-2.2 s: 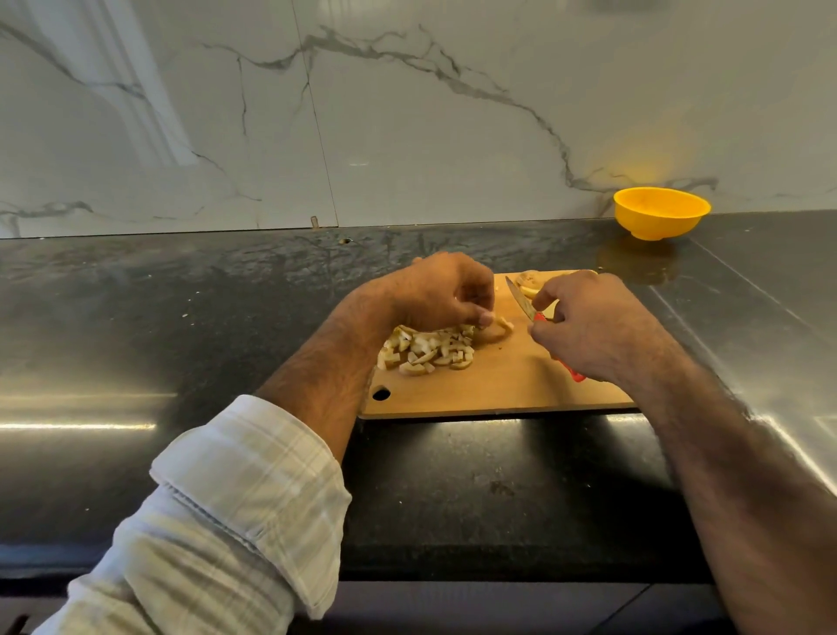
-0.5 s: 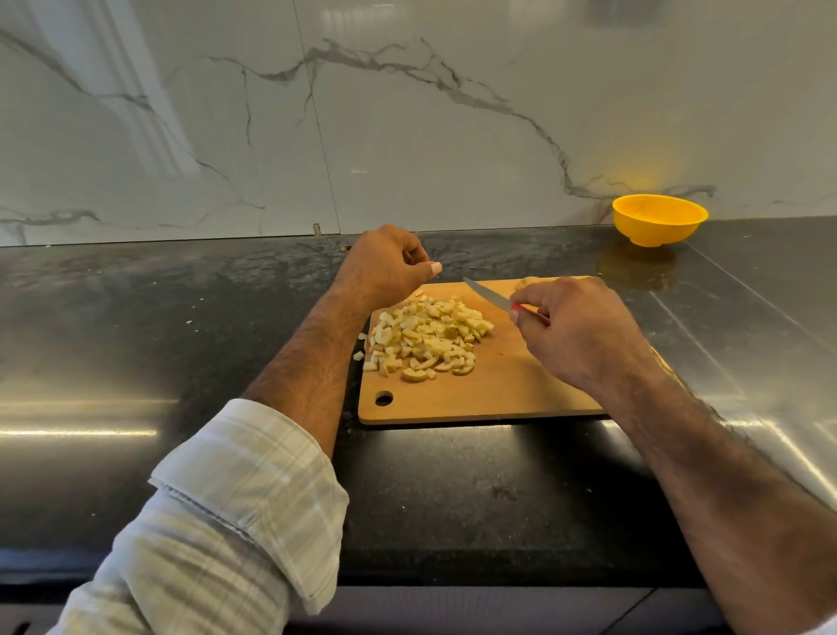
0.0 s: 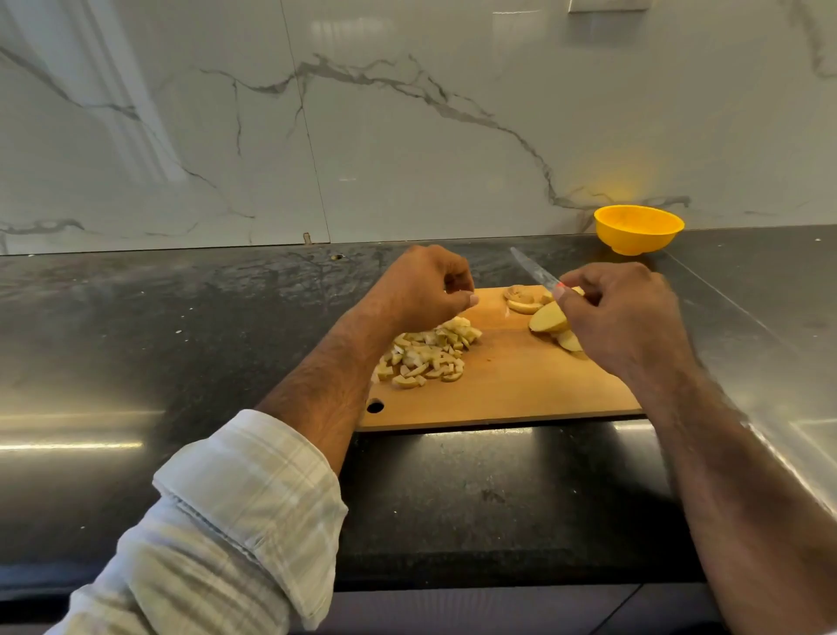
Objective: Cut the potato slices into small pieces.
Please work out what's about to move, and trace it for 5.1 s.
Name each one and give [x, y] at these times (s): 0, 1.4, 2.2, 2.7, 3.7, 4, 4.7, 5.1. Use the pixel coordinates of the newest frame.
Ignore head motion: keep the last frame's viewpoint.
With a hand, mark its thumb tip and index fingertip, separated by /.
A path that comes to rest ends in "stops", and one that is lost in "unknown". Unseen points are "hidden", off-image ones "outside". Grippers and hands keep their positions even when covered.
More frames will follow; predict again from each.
small knife with red handle: [558, 287] [611, 313] [580, 329] [564, 351] [561, 366] [566, 357] [529, 361] [528, 366]
round potato slice: [549, 318] [567, 315] [486, 288] [493, 300] [513, 346] [501, 334] stops
left hand: [474, 294]/[468, 295] [559, 330]/[551, 300] [455, 276]/[460, 256] [462, 289]/[467, 272] [509, 348]/[499, 329] [484, 325]/[493, 322] [504, 337]/[497, 325] [504, 340]/[497, 328]
right hand: [557, 279]/[561, 274] [616, 301]/[617, 298] [581, 320]/[583, 313] [560, 345]/[562, 337] [553, 375]/[553, 345] [557, 365]/[552, 334] [523, 380]/[521, 351] [523, 381]/[518, 358]

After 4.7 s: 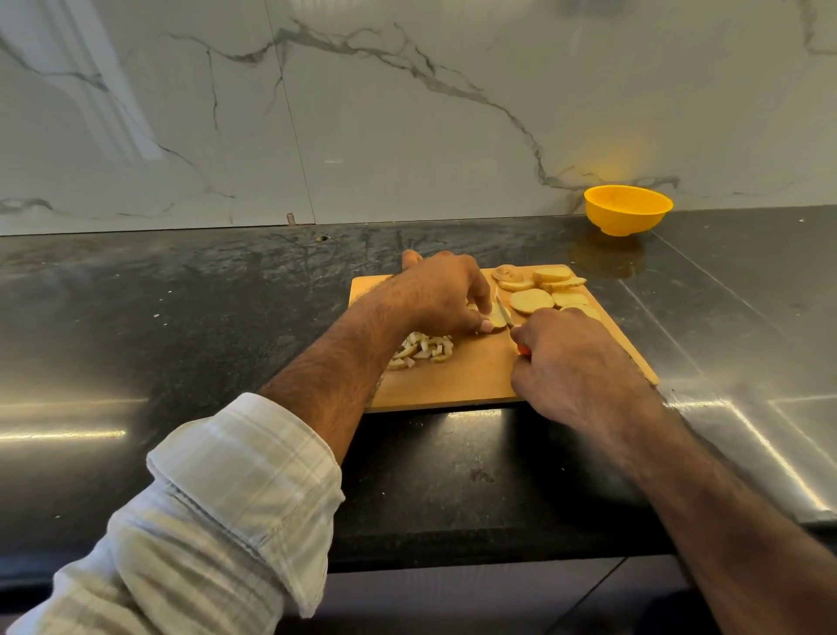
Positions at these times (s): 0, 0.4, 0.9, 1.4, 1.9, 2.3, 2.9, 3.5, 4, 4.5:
small knife with red handle: [518, 342] [517, 346] [510, 333] [506, 343] [506, 333] [483, 336] [491, 340] [545, 328] [543, 333] [548, 339]
left hand: [494, 318]/[487, 305] [493, 321]/[486, 309] [484, 318]/[483, 307] [481, 318]/[484, 311] [472, 320]/[475, 314] [472, 318]/[478, 313] [463, 310]/[466, 310] [517, 325]/[499, 291] [501, 317]/[492, 297] [478, 313]/[478, 293]
right hand: [513, 360]/[510, 332] [512, 361]/[507, 339] [504, 345]/[503, 323] [501, 357]/[499, 334] [499, 344]/[497, 320] [477, 358]/[482, 339] [483, 353]/[481, 326] [538, 338]/[534, 309] [537, 341]/[529, 311] [544, 348]/[534, 320]

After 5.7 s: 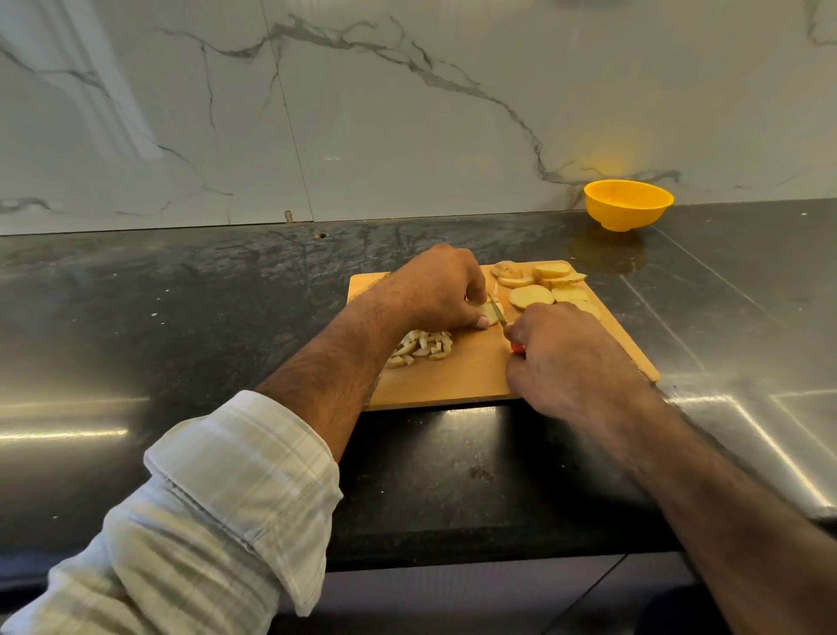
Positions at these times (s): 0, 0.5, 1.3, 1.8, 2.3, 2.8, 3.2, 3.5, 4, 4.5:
small knife with red handle: [514, 342] [510, 345] [496, 345] [497, 336] [488, 328] [476, 331] [520, 335] [503, 322] [500, 313] [508, 319]
round potato slice: [490, 313] [488, 313] [483, 315] [472, 317] [467, 314] [470, 306] [465, 328] stops
left hand: [488, 317]/[482, 298] [483, 314]/[480, 298] [470, 315]/[469, 306] [461, 307]/[466, 299] [458, 311]/[459, 304] [458, 310]/[456, 306] [455, 270]/[445, 265] [453, 264]/[452, 263] [478, 263]/[474, 284] [459, 215]/[441, 265]
right hand: [505, 357]/[503, 330] [501, 356]/[497, 328] [488, 361]/[491, 330] [492, 343]/[487, 320] [482, 338]/[481, 324] [468, 339]/[468, 319] [516, 341]/[511, 318] [502, 322]/[491, 300] [501, 314]/[490, 297] [500, 320]/[496, 310]

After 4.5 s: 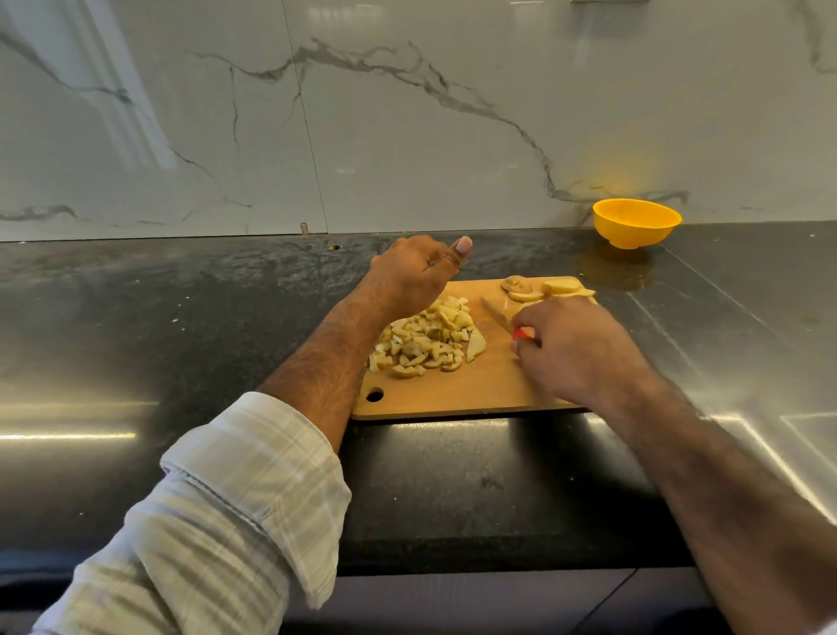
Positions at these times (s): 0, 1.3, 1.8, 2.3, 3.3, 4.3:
small knife with red handle: [518, 333] [572, 276] [552, 341] [551, 335] [533, 349] [513, 336]
round potato slice: hidden [547, 313] [474, 261] [496, 317] [501, 323] [491, 321]
left hand: [473, 231]/[453, 279] [542, 300]/[529, 302] [453, 254]/[458, 256] [491, 306]/[491, 301] [501, 318]/[498, 314] [484, 311]/[485, 311]
right hand: [510, 333]/[506, 323] [573, 273]/[565, 263] [551, 343]/[543, 328] [542, 338]/[532, 311] [525, 355]/[517, 334] [509, 346]/[504, 335]

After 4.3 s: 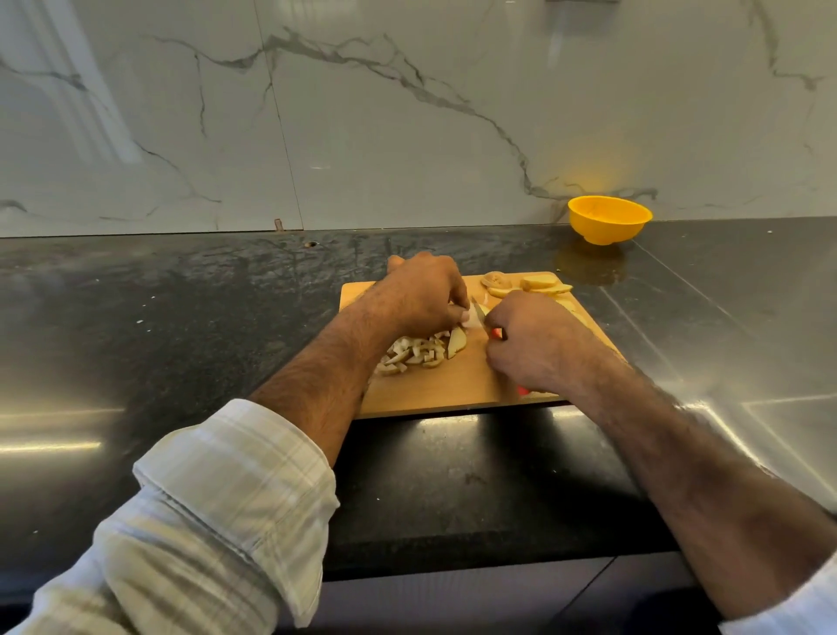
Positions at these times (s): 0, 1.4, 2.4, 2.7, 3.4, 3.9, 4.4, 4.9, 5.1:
small knife with red handle: [494, 331] [482, 342] [514, 340] [514, 324] [520, 326] [525, 317] [522, 323] [516, 326] [512, 321]
round potato slice: [472, 317] [471, 314] [477, 315] [478, 314] [482, 312] [478, 314] [489, 309] stops
left hand: [465, 307]/[466, 307] [450, 315]/[455, 313] [468, 312]/[483, 289] [468, 311]/[487, 298] [479, 312]/[476, 305] [482, 316]/[483, 303] [487, 310]/[487, 301] [483, 316]/[482, 306] [483, 315]/[480, 308]
right hand: [490, 341]/[486, 330] [478, 353]/[473, 325] [507, 344]/[505, 336] [504, 329]/[497, 310] [516, 327]/[503, 306] [521, 319]/[512, 298] [514, 326]/[506, 305] stops

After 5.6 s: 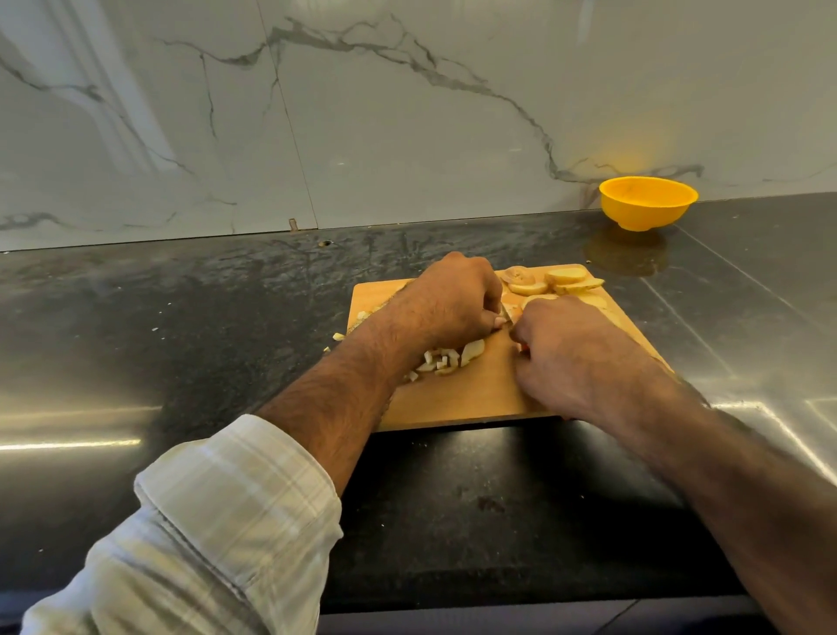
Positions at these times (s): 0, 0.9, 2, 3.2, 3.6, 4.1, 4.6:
small knife with red handle: [517, 338] [509, 327] [509, 345] [508, 330] [522, 322] [508, 319] [525, 304]
round potato slice: [509, 314] [496, 316] [499, 312] [475, 317] stops
left hand: [497, 315]/[492, 318] [485, 317]/[489, 311] [475, 312]/[479, 312] [434, 268]/[419, 277] [434, 269]/[422, 276] [438, 263]/[427, 272] [450, 268]/[452, 268]
right hand: [517, 352]/[515, 345] [507, 330]/[502, 322] [499, 352]/[492, 336] [505, 328]/[491, 308] [518, 323]/[505, 305] [507, 317]/[495, 298] [527, 300]/[516, 285]

